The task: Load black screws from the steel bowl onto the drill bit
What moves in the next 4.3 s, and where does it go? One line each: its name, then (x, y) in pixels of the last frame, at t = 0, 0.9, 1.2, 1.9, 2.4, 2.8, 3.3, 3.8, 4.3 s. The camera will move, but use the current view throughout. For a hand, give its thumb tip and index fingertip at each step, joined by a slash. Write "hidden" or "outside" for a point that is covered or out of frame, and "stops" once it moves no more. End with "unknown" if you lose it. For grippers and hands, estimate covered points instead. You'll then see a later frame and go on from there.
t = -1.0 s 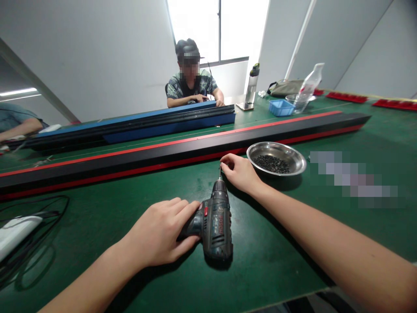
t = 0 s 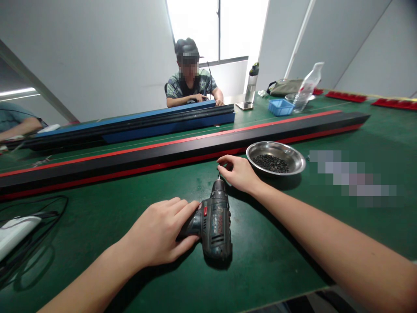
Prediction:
black cordless drill: (214, 224) (215, 212) (213, 206) (212, 206) (212, 207) (212, 209) (213, 214) stops
left hand: (194, 233)/(200, 207) (198, 224)/(198, 200) (198, 219)/(196, 198) (196, 217)/(193, 200) (197, 217)/(194, 201) (194, 221)/(194, 202) (194, 227)/(195, 206) stops
right hand: (220, 167)/(216, 164) (221, 164)/(218, 159) (221, 165)/(217, 159) (220, 167)/(217, 162) (220, 167)/(216, 163) (221, 166)/(217, 163) (262, 143)/(264, 150) (251, 155)/(256, 167) (253, 156)/(257, 165)

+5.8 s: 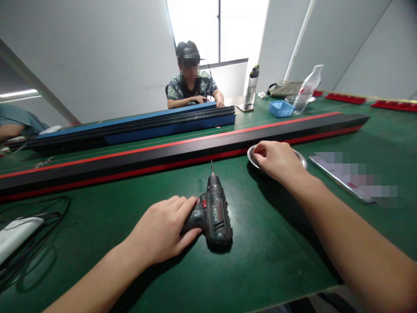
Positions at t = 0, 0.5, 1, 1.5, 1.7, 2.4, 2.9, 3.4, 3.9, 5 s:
black cordless drill: (214, 215) (215, 215) (215, 220) (216, 223) stops
small black screw: hidden (252, 151) (225, 159) (222, 163) stops
right hand: (256, 154)/(253, 154) (256, 152)/(251, 150) (230, 161)/(223, 155) (225, 162)/(220, 159) (225, 162)/(220, 160) (225, 162)/(222, 162) (221, 162)/(219, 164) (221, 162)/(217, 165) (220, 161)/(218, 164) (221, 158)/(220, 169)

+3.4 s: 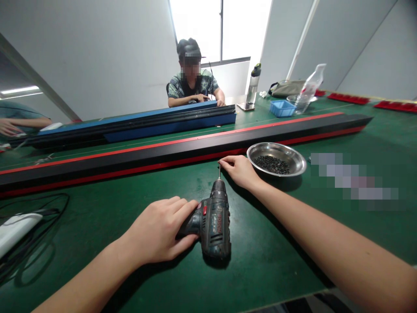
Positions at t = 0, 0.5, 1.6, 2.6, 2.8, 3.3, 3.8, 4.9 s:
black cordless drill: (214, 223) (215, 223) (215, 222) (213, 208) (211, 205) (210, 207) (212, 215) (213, 218)
left hand: (194, 232)/(199, 209) (194, 232)/(199, 209) (194, 233)/(199, 208) (195, 221)/(195, 201) (194, 217)/(194, 200) (194, 217)/(192, 200) (193, 227)/(195, 206) (194, 229)/(197, 207)
right hand: (220, 162)/(217, 164) (220, 160)/(217, 163) (221, 158)/(219, 168) (222, 156)/(219, 165) (221, 157)/(218, 166) (221, 161)/(218, 167) (256, 140)/(254, 149) (260, 160)/(262, 165)

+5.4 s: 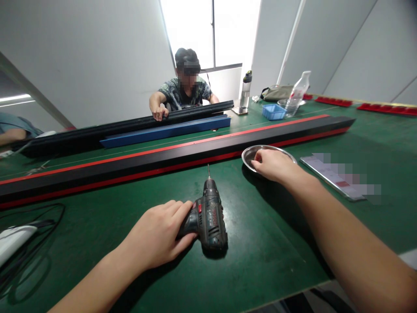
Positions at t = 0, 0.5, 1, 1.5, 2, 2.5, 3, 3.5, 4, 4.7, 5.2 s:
black cordless drill: (210, 220) (209, 219) (208, 220) (209, 219) (209, 219) (210, 219) (210, 219) (212, 227) stops
small black screw: hidden hidden hidden hidden hidden hidden (224, 157) (214, 169) stops
right hand: (253, 162)/(256, 166) (260, 164)/(253, 162) (257, 165)/(250, 161) (246, 162)/(250, 170) (255, 164)/(250, 159) (253, 160)/(251, 159) (232, 161)/(222, 156) (216, 170)/(211, 165) (218, 166)/(214, 164) stops

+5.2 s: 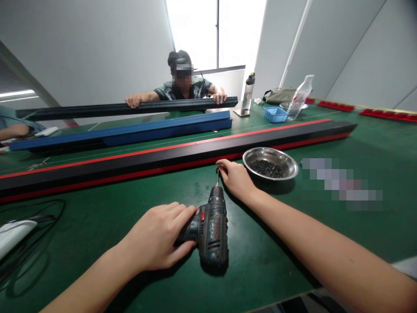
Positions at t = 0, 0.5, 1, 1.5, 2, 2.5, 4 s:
black cordless drill: (212, 230) (212, 229) (212, 229) (212, 229) (212, 229) (209, 215) (207, 210)
left hand: (191, 239)/(197, 215) (191, 238)/(197, 215) (190, 238)/(196, 216) (190, 238)/(197, 216) (190, 239)/(197, 215) (192, 227)/(193, 207) (191, 221)/(190, 204)

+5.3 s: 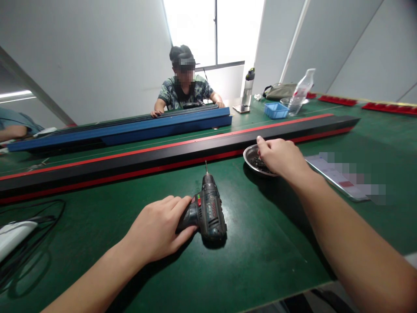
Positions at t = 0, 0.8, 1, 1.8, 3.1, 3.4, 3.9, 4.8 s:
right hand: (257, 140)/(260, 155) (244, 155)/(252, 166) (244, 155)/(251, 166) (246, 156)/(254, 166) (253, 159)/(250, 158) (251, 158)/(250, 158) (253, 157)/(251, 157) (227, 166)/(221, 162)

